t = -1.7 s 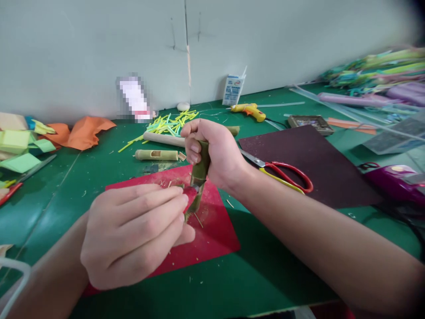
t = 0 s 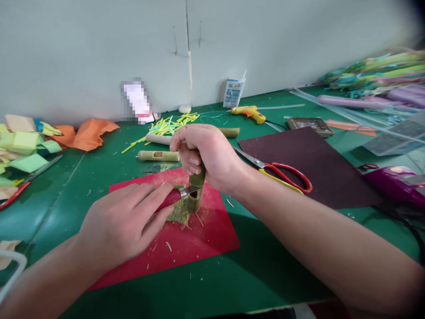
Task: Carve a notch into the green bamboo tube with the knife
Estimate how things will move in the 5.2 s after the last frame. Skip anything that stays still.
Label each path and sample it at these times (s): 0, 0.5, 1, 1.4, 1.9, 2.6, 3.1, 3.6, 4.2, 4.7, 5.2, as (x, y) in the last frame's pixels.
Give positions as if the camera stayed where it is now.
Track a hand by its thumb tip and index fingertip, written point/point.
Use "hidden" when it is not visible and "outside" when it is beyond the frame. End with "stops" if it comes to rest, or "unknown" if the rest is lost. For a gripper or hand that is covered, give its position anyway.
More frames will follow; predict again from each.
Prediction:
red-handled carving knife: (166, 197) (167, 200) (168, 200) (167, 201) (164, 197) (154, 188) (154, 173) (157, 172) (162, 184) (166, 177) (157, 179)
left hand: (167, 208)/(174, 185) (164, 212)/(180, 187) (168, 209)/(177, 192) (170, 208)/(175, 192) (172, 196)/(176, 198) (166, 187)/(167, 183) (168, 174)/(163, 171) (172, 173)/(167, 172) (175, 188)/(171, 188) (171, 171)/(166, 171) (161, 166)/(160, 167)
right hand: (181, 142)/(181, 149) (180, 143)/(178, 152) (180, 143)/(181, 147) (180, 141)/(182, 145) (179, 140)/(179, 146) (179, 139)/(179, 147) (177, 139)/(180, 145) (180, 140)/(178, 147) (179, 139)/(180, 149) (184, 138)/(182, 146) (189, 138)/(185, 142)

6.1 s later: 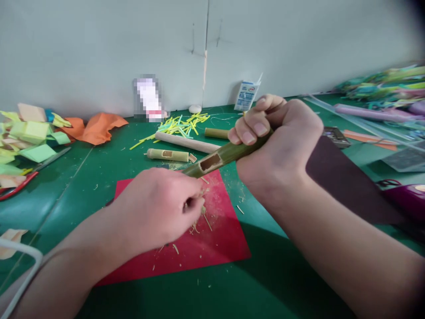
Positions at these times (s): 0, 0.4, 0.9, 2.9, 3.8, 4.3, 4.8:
green bamboo tube with notch: (228, 154) (212, 172) (217, 180) (213, 174) (208, 183) (203, 189) (204, 189)
red-handled carving knife: (188, 205) (164, 170) (166, 186) hidden (177, 219) (206, 209) hidden
left hand: (198, 196)/(183, 208) (169, 142)/(163, 153) (192, 178)/(183, 184) unknown
right hand: (261, 107)/(271, 108) (233, 119)/(234, 124) (217, 129)/(211, 144) (193, 139)/(192, 163) (185, 153)/(189, 169) (180, 149)/(189, 173) (184, 157)/(186, 168)

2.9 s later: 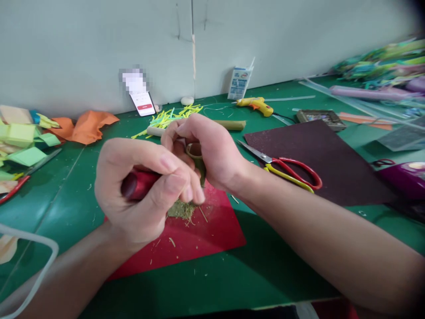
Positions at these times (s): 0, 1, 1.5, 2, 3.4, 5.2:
green bamboo tube with notch: (199, 164) (194, 174) (189, 181) (190, 181) (194, 187) (202, 167)
red-handled carving knife: hidden (159, 213) (189, 200) hidden (179, 192) (162, 200)
right hand: (175, 129)/(175, 154) (169, 144)/(172, 160) (162, 140)/(173, 165) (168, 149)/(169, 160) (173, 149)/(175, 161) (202, 118)/(207, 121)

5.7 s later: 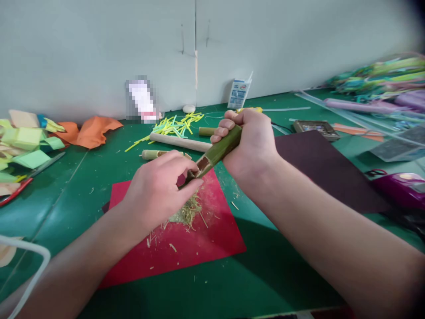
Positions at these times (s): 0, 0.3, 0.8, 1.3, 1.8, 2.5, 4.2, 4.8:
green bamboo tube with notch: (214, 154) (212, 157) (210, 156) (211, 155) (210, 157) (212, 159) (196, 173) (195, 172)
red-handled carving knife: (182, 180) (182, 182) (178, 182) (174, 182) (183, 186) (183, 188) hidden (196, 205)
left hand: (196, 179)/(195, 173) (195, 176)/(194, 178) (194, 185)/(186, 195) (191, 174)/(188, 169) (191, 180)/(191, 182) (196, 179)/(195, 185) unknown
right hand: (229, 117)/(233, 115) (230, 119)/(234, 116) (234, 125)/(239, 123) (233, 120)/(238, 121) (230, 115)/(235, 117) (233, 117)/(236, 118) (221, 136)/(222, 131) (220, 134)/(223, 132)

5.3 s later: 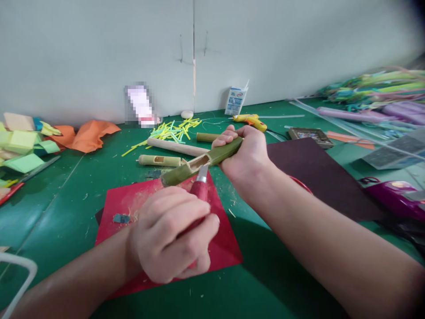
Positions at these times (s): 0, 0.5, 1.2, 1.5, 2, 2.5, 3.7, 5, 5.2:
green bamboo tube with notch: (203, 161) (224, 141) (217, 154) (220, 150) (227, 145) (229, 143) (207, 166) (206, 172) (204, 171)
red-handled carving knife: (198, 192) (193, 175) (197, 185) (196, 181) (198, 185) (189, 174) (197, 186) (167, 188) (167, 187)
left hand: (205, 218)/(213, 196) (191, 186)/(196, 156) (197, 195)/(203, 162) (198, 192)/(201, 160) (202, 198)/(204, 160) (189, 186)/(194, 154) (189, 185)/(186, 188) (172, 188)/(179, 183) (172, 188)/(187, 183)
right hand: (232, 130)/(236, 129) (263, 110)/(272, 109) (251, 118)/(254, 120) (258, 113)/(262, 117) (254, 105)/(258, 117) (265, 106)/(270, 108) (219, 140)/(222, 139) (210, 126)/(206, 135) (200, 129)/(196, 142)

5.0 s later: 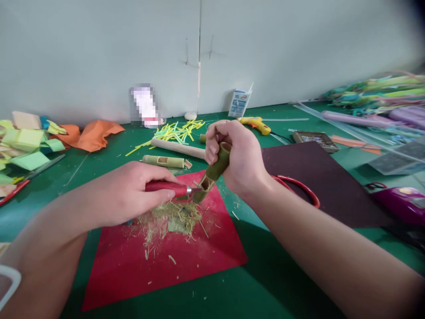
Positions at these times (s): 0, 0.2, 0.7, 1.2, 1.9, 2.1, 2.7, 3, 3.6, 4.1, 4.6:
green bamboo tube with notch: (212, 174) (210, 173) (206, 182) (198, 189) (194, 185) (192, 185) (191, 185) (193, 184) (192, 184) (188, 186) (192, 181)
red-handled carving knife: (172, 189) (173, 187) (171, 204) (168, 211) (176, 213) (178, 217) (171, 212) (166, 207) (166, 208) (172, 211) (177, 212)
left hand: (178, 189)/(184, 185) (177, 189)/(192, 184) (181, 213)/(195, 199) (175, 218)/(186, 202) (181, 221)/(188, 206) (185, 223)/(190, 207) (181, 220)/(188, 202) (174, 215)/(182, 197) (173, 217)/(183, 202) (181, 220)/(186, 208) (184, 219)/(185, 201)
right hand: (216, 128)/(213, 137) (207, 131)/(203, 144) (185, 151)/(202, 176) (174, 166)/(199, 182) (177, 156)/(194, 185) (177, 151)/(192, 182) (173, 151)/(185, 182) (186, 158)/(190, 170) (175, 155)/(189, 179) (176, 137)/(185, 179) (189, 131)/(191, 169)

